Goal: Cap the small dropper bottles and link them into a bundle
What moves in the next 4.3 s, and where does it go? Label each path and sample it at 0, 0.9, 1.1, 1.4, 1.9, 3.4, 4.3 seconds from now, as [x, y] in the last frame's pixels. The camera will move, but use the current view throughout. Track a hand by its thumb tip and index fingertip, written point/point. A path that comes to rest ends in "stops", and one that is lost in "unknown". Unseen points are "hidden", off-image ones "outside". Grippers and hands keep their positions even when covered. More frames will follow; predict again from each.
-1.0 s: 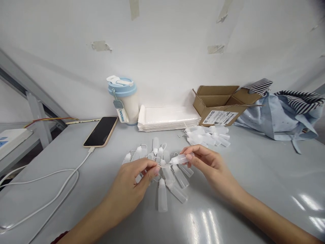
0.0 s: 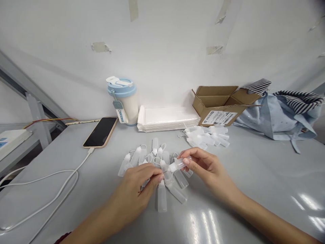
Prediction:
small translucent dropper bottle: [177, 165] [175, 175] [174, 175] [177, 168] [177, 170] [164, 156] [164, 156]
small translucent dropper bottle: [194, 142] [194, 142] [194, 142] [194, 142] [194, 142] [194, 143] [183, 153]
left hand: [160, 174]/[163, 185] [162, 183]/[164, 194] [161, 181]/[165, 190] [161, 179]/[166, 179] [159, 176]/[164, 184] [152, 166]/[153, 170] [153, 165]/[155, 157]
right hand: [184, 159]/[182, 160] [181, 170]/[179, 171] [180, 170]/[178, 171] [185, 166]/[182, 166] [183, 166]/[181, 167] [191, 147]/[189, 141] [193, 157]/[191, 155]

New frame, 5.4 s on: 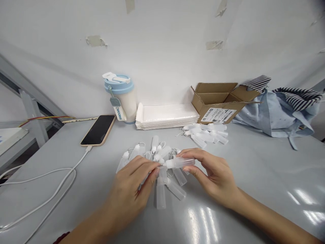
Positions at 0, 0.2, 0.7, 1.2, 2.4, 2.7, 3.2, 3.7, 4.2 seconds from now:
small translucent dropper bottle: [179, 163] [179, 163] [179, 163] [177, 169] [179, 168] [177, 164] [178, 164] [156, 145] [156, 145]
left hand: [155, 169]/[164, 170] [155, 170]/[164, 170] [155, 171]/[165, 170] [153, 173]/[163, 172] [157, 174]/[166, 175] [156, 170]/[164, 172] [158, 169]/[162, 177] [144, 153]/[145, 157] [137, 148]/[136, 154]
right hand: [186, 165]/[180, 158] [187, 167]/[181, 158] [186, 166]/[181, 158] [187, 171]/[179, 165] [183, 168]/[178, 164] [181, 165]/[177, 161] [182, 165]/[177, 162] [189, 148]/[187, 134] [204, 138]/[202, 132]

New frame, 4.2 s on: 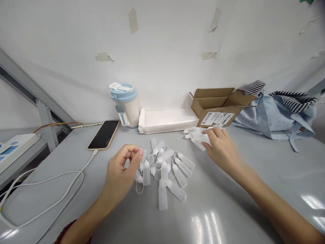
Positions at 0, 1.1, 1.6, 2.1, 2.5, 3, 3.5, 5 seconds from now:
small translucent dropper bottle: [206, 138] [176, 165] [173, 168] [173, 167] [172, 168] [173, 167] [174, 168] [175, 170]
left hand: [141, 151]/[139, 157] [159, 163]/[154, 176] [157, 158]/[162, 170] [158, 158]/[163, 169] [159, 159]/[162, 172] [158, 158]/[163, 167] [158, 159]/[163, 168] [161, 167]/[163, 177]
right hand: [204, 141]/[202, 136] [181, 161]/[174, 164] [179, 166]/[171, 169] [178, 167]/[171, 169] [178, 169]/[170, 169] [179, 170]/[169, 168] [178, 168]/[169, 167] [179, 172]/[172, 170]

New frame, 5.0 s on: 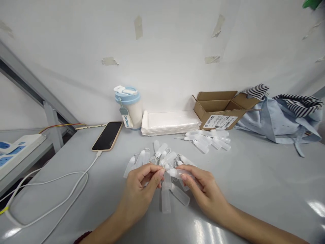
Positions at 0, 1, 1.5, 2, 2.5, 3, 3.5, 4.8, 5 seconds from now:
small translucent dropper bottle: [178, 174] [177, 169] [171, 159] stops
small translucent dropper bottle: hidden hidden [201, 144] [189, 143] [185, 161] [184, 166] [184, 168] [184, 171] [184, 172]
left hand: [164, 170]/[166, 180] [162, 170]/[163, 178] [150, 159]/[153, 163] [153, 162]/[156, 165] [159, 170]/[164, 166] [162, 172]/[166, 177] [163, 173]/[167, 179] [164, 177]/[171, 181] [164, 178]/[172, 181]
right hand: [183, 175]/[175, 172] [185, 165]/[178, 162] [202, 148]/[200, 146] [198, 147]/[194, 143] [192, 156]/[185, 161] [190, 156]/[191, 173] [189, 156]/[190, 174] [189, 159]/[186, 173] [188, 160]/[186, 175]

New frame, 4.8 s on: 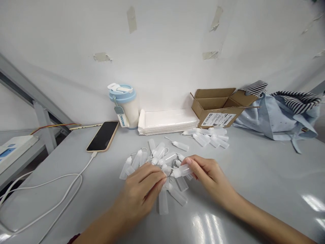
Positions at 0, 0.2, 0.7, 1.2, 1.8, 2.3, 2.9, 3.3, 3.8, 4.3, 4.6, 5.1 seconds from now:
small translucent dropper bottle: [182, 171] [182, 172] [181, 177] [182, 176] [186, 177] [159, 151] stops
small translucent dropper bottle: [181, 146] [181, 146] [181, 146] [181, 146] [181, 146] [182, 145] [183, 163] [181, 164] [178, 171] [179, 172] stops
left hand: [161, 178]/[168, 182] [161, 179]/[169, 182] [162, 184]/[172, 187] [163, 183]/[171, 186] [165, 184]/[174, 189] [150, 163]/[151, 169] [152, 165]/[155, 155] [153, 167]/[159, 166] [157, 174]/[163, 175] [158, 174]/[165, 175] stops
right hand: [187, 159]/[184, 173] [186, 160]/[183, 175] [184, 166]/[181, 178] [184, 161]/[191, 180] [186, 158]/[181, 170] [186, 151]/[181, 153] [186, 166]/[189, 168] [184, 166]/[184, 163] [181, 174]/[179, 171] [181, 173]/[177, 171] [182, 173]/[178, 171] [181, 174]/[177, 174]

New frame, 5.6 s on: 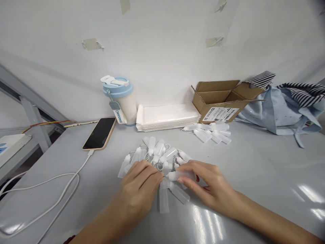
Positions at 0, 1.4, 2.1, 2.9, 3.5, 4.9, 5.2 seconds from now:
small translucent dropper bottle: [181, 176] [181, 177] [181, 176] [166, 154] stops
small translucent dropper bottle: [190, 127] [190, 127] [190, 127] [192, 130] [194, 133] [181, 166] [182, 172]
left hand: [158, 177]/[165, 181] [157, 180]/[168, 182] [159, 179]/[167, 183] [157, 172]/[152, 187] [156, 172]/[153, 186] [155, 172]/[161, 173] [157, 180]/[164, 177]
right hand: [182, 179]/[177, 174] [179, 177]/[174, 176] [180, 177]/[174, 173] [193, 141]/[190, 135] [197, 139]/[189, 138] [186, 166]/[179, 161] [187, 173]/[180, 166]

